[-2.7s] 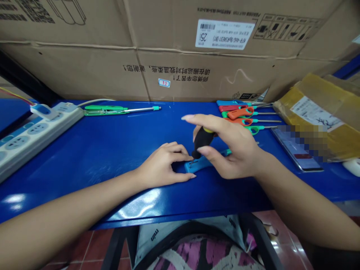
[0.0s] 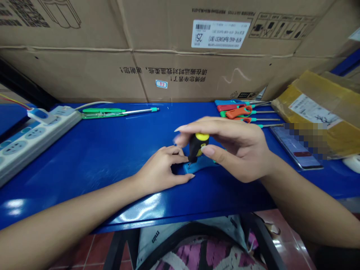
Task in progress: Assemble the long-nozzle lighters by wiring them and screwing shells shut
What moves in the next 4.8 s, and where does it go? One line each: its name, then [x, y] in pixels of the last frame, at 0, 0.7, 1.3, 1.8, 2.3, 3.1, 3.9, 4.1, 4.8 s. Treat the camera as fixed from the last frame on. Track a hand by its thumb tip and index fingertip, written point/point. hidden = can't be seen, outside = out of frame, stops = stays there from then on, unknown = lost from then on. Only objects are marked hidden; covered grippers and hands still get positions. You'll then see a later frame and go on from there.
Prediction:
black and yellow screwdriver: [197, 146] [210, 147] [211, 140] hidden [203, 129] [185, 127] [187, 124] [188, 123] [202, 108]
blue long-nozzle lighter: [201, 163] [201, 165] [201, 164] [194, 167] [198, 164] [204, 150] [221, 97] [231, 94] [241, 96]
left hand: [194, 174]/[193, 165] [195, 175]/[195, 164] [193, 174]/[194, 165] [189, 172]/[187, 166] [187, 170]/[189, 163] [189, 164]/[191, 147] [204, 108]/[202, 101] [214, 102]/[213, 97] [195, 102]/[199, 94]
right hand: [202, 152]/[178, 138] [205, 159]/[183, 133] [195, 161]/[191, 136] [186, 169]/[177, 144] [195, 155]/[181, 134] [194, 131]/[190, 128] [180, 152]/[174, 148] [188, 139]/[183, 132] [199, 125]/[200, 113]

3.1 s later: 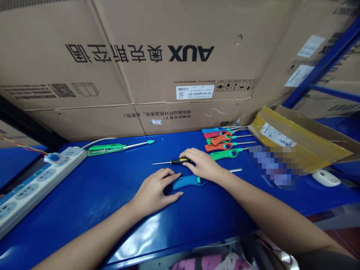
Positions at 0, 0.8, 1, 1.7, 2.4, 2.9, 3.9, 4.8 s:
black and yellow screwdriver: [175, 162] [176, 158] [177, 157] [189, 142] stops
blue long-nozzle lighter: [191, 181] [199, 137] [208, 130] [218, 130] stops
green lighter shell cover half: [105, 147] [105, 147] [105, 147] [105, 147] [125, 158] [186, 182] [183, 166] [176, 156]
green lighter shell base half: [104, 152] [104, 152] [104, 152] [104, 152] [123, 166] [185, 190] [178, 184] [179, 173]
metal nozzle tube with teal tip: [139, 144] [139, 144] [139, 144] [139, 144] [150, 156] [205, 181] [205, 177] [202, 167]
clear lighter gas tank: hidden hidden hidden hidden hidden hidden [173, 183] [174, 169]
teal plastic trigger: hidden hidden hidden hidden hidden hidden [188, 177] [186, 170]
left hand: [181, 193]/[183, 176] [190, 142]/[189, 136] [200, 134]/[198, 130] [184, 136]/[187, 129] [123, 170]/[130, 161] [185, 196]/[189, 177] [176, 189]/[181, 179] [170, 177]/[173, 176]
right hand: [184, 162]/[181, 160] [173, 182]/[168, 178] [180, 169]/[175, 163] [189, 154]/[190, 143] [181, 172]/[174, 161] [202, 188]/[202, 186] [197, 186]/[198, 177] [198, 172]/[194, 168]

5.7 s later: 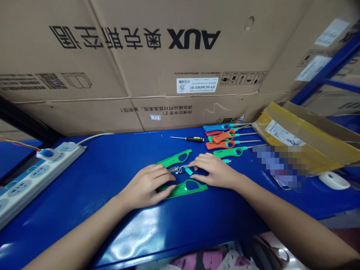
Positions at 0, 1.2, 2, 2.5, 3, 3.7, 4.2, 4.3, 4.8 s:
green lighter shell base half: [184, 189] [182, 190] [182, 190] [182, 190] [182, 190] [184, 184] stops
metal nozzle tube with teal tip: [214, 164] [215, 162] [218, 161] [218, 160] [223, 162] [227, 164] [223, 165] [221, 166] [218, 167]
clear lighter gas tank: [172, 170] [173, 164] [174, 164] [176, 164] [181, 165] [183, 165] [182, 177] [179, 179] [177, 181]
teal plastic trigger: [189, 172] [192, 171] [176, 171] stops
left hand: [174, 188]/[177, 182] [166, 170]/[170, 169] [171, 175]/[174, 174] [173, 176]/[177, 173] [167, 171]/[173, 166] [175, 194]/[177, 183] [177, 191]/[178, 175] [177, 189]/[180, 179] [175, 187]/[177, 180]
right hand: [191, 178]/[189, 169] [200, 170]/[197, 166] [190, 171]/[187, 170] [188, 166]/[188, 166] [198, 165]/[197, 166] [190, 166]/[193, 165] [191, 176]/[189, 175] [188, 179]/[187, 177] [186, 183]/[183, 179]

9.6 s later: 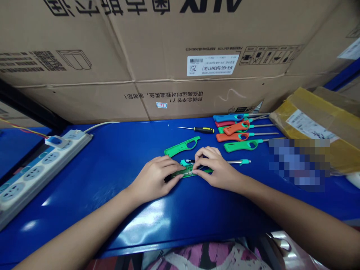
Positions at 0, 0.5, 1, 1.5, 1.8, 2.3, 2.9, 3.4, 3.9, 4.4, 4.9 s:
left hand: [182, 176]/[187, 172] [184, 178]/[190, 176] [185, 177]/[191, 173] [184, 184]/[189, 171] [184, 176]/[189, 173] [184, 177]/[187, 175] [183, 175]/[185, 174] [182, 177]/[187, 174] [182, 178]/[188, 176] [188, 182]/[190, 169] [186, 182]/[190, 166]

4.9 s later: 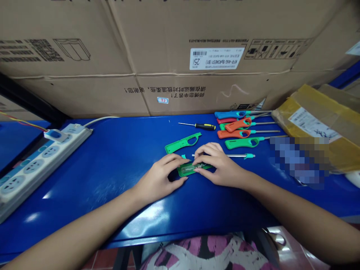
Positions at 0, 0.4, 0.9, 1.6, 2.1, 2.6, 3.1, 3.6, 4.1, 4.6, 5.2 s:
metal nozzle tube with teal tip: [235, 156] [235, 156] [235, 156] [235, 156] [235, 156] [235, 156] [235, 156] [235, 156] [235, 156] [235, 156] [217, 158]
left hand: [186, 177]/[191, 162] [187, 176]/[191, 163] [186, 172]/[191, 168] [185, 172]/[193, 167] [183, 172]/[190, 168] [183, 171]/[189, 170] [185, 173]/[190, 171] [183, 174]/[189, 172] [183, 174]/[188, 171] stops
right hand: [195, 169]/[194, 167] [193, 171]/[193, 170] [195, 173]/[199, 164] [197, 166]/[198, 166] [197, 166]/[198, 167] [195, 166]/[197, 168] [195, 168]/[196, 169] [194, 167]/[195, 168] [192, 168]/[195, 169] [193, 167]/[196, 169] [202, 156]/[201, 156]

